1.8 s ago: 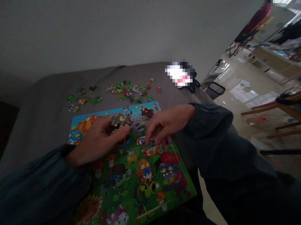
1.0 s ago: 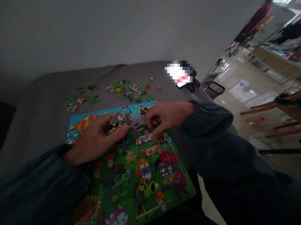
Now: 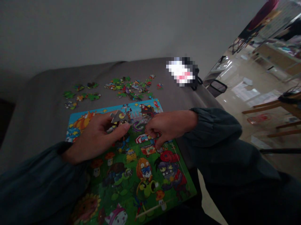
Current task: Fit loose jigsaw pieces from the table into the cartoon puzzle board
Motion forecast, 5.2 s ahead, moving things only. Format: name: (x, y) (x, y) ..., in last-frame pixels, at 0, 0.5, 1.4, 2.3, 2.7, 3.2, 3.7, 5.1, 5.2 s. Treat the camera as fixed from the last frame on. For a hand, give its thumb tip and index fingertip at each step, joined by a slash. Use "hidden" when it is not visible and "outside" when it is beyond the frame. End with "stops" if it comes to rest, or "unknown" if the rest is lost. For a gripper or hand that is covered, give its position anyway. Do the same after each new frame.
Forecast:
colorful car-pattern jigsaw piece: (153, 138) (154, 139) (156, 142) (158, 142) (163, 151) stops
right hand: (156, 149)/(156, 140) (161, 154)/(158, 149) (159, 140)/(151, 146) (161, 144)/(160, 143) (163, 155)/(160, 155) (164, 152)/(161, 153) (167, 152)/(167, 145) (169, 154)/(164, 155) (170, 157)/(164, 157)

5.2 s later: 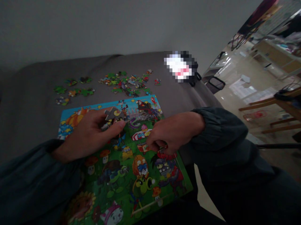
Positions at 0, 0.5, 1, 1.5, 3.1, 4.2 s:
gray zombie-face jigsaw piece: (114, 114) (114, 114) (114, 114) (114, 114) hidden (131, 129)
right hand: (167, 154)/(160, 155) (167, 153)/(166, 153) (156, 150)/(155, 148) (159, 152)/(155, 146) (166, 152)/(164, 144) (136, 135)/(134, 125)

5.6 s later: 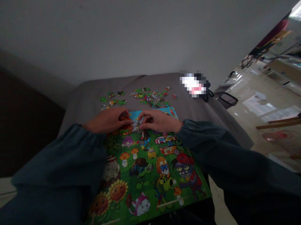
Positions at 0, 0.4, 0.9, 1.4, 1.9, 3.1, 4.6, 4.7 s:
gray zombie-face jigsaw piece: (140, 125) (138, 126) (139, 129) (140, 129) (139, 132) (141, 129) stops
left hand: (132, 122)/(127, 120) (132, 122)/(127, 120) (132, 122)/(127, 120) (132, 122)/(127, 120) (132, 122)/(128, 120) (132, 122)/(128, 120) (108, 108)/(105, 104) (110, 109)/(108, 103)
right hand: (139, 130)/(138, 124) (139, 131)/(138, 126) (145, 141)/(138, 136) (144, 141)/(137, 134) (143, 135)/(135, 129) (144, 132)/(137, 125) (146, 125)/(141, 126) (146, 125)/(142, 127)

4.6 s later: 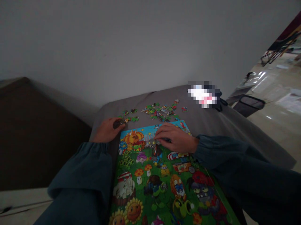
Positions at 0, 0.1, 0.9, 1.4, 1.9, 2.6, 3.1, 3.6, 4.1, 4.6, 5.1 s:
gray-purple patterned jigsaw piece: hidden (120, 124) (124, 122) (162, 132) (169, 133) (196, 165) (193, 179) (192, 181) (195, 188) (204, 196) (197, 188)
green and orange jigsaw piece: hidden hidden (125, 118) (158, 129) (144, 124) (149, 129) stops
left hand: (125, 125)/(122, 121) (126, 125)/(124, 120) (132, 120)/(126, 120) (164, 131)/(156, 132) (146, 126)/(142, 126) (150, 132)/(146, 130) stops
right hand: (158, 140)/(154, 142) (158, 140)/(154, 142) (166, 127)/(161, 125) (163, 141)/(156, 131) (167, 133)/(168, 131) (203, 168)/(194, 161) (198, 181)/(191, 174) (197, 184)/(190, 177) (201, 192)/(194, 186) (206, 197)/(204, 196) (198, 193)/(193, 188)

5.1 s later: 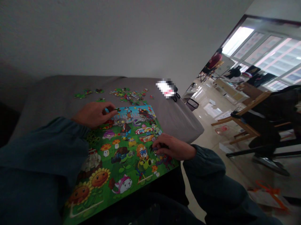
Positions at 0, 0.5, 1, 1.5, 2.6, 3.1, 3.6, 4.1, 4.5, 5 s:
green and orange jigsaw piece: (117, 109) (129, 116) (133, 119) (133, 120) (174, 125) (170, 129) (167, 133) (141, 141) stops
left hand: (118, 112)/(115, 112) (129, 118)/(125, 118) (135, 122)/(131, 125) (135, 123)/(131, 126) (146, 152)/(156, 145) (145, 150)/(156, 144) (128, 123)/(132, 120) (115, 113)/(117, 109) (114, 112)/(118, 110) (114, 113)/(117, 112)
right hand: (156, 153)/(153, 151) (162, 164)/(155, 155) (163, 169)/(155, 159) (166, 159)/(159, 148) (175, 126)/(174, 122) (172, 129)/(169, 125) (169, 131)/(169, 131) (143, 143)/(139, 144) (140, 147)/(138, 141) (141, 145)/(143, 139)

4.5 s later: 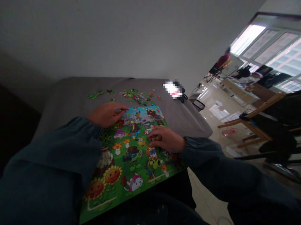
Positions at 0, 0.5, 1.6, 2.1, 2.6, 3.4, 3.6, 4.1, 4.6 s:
red and gray jigsaw piece: (159, 97) (159, 97) (159, 97) (159, 97) (159, 99) (172, 149) (173, 151) (173, 147) (158, 93)
right hand: (149, 146)/(147, 140) (150, 144)/(152, 138) (180, 164)/(173, 145) (158, 99)/(156, 93) (158, 101)/(158, 97) (175, 155)/(171, 152) (173, 154)/(172, 151) (174, 158)/(174, 146) (157, 96)/(155, 93)

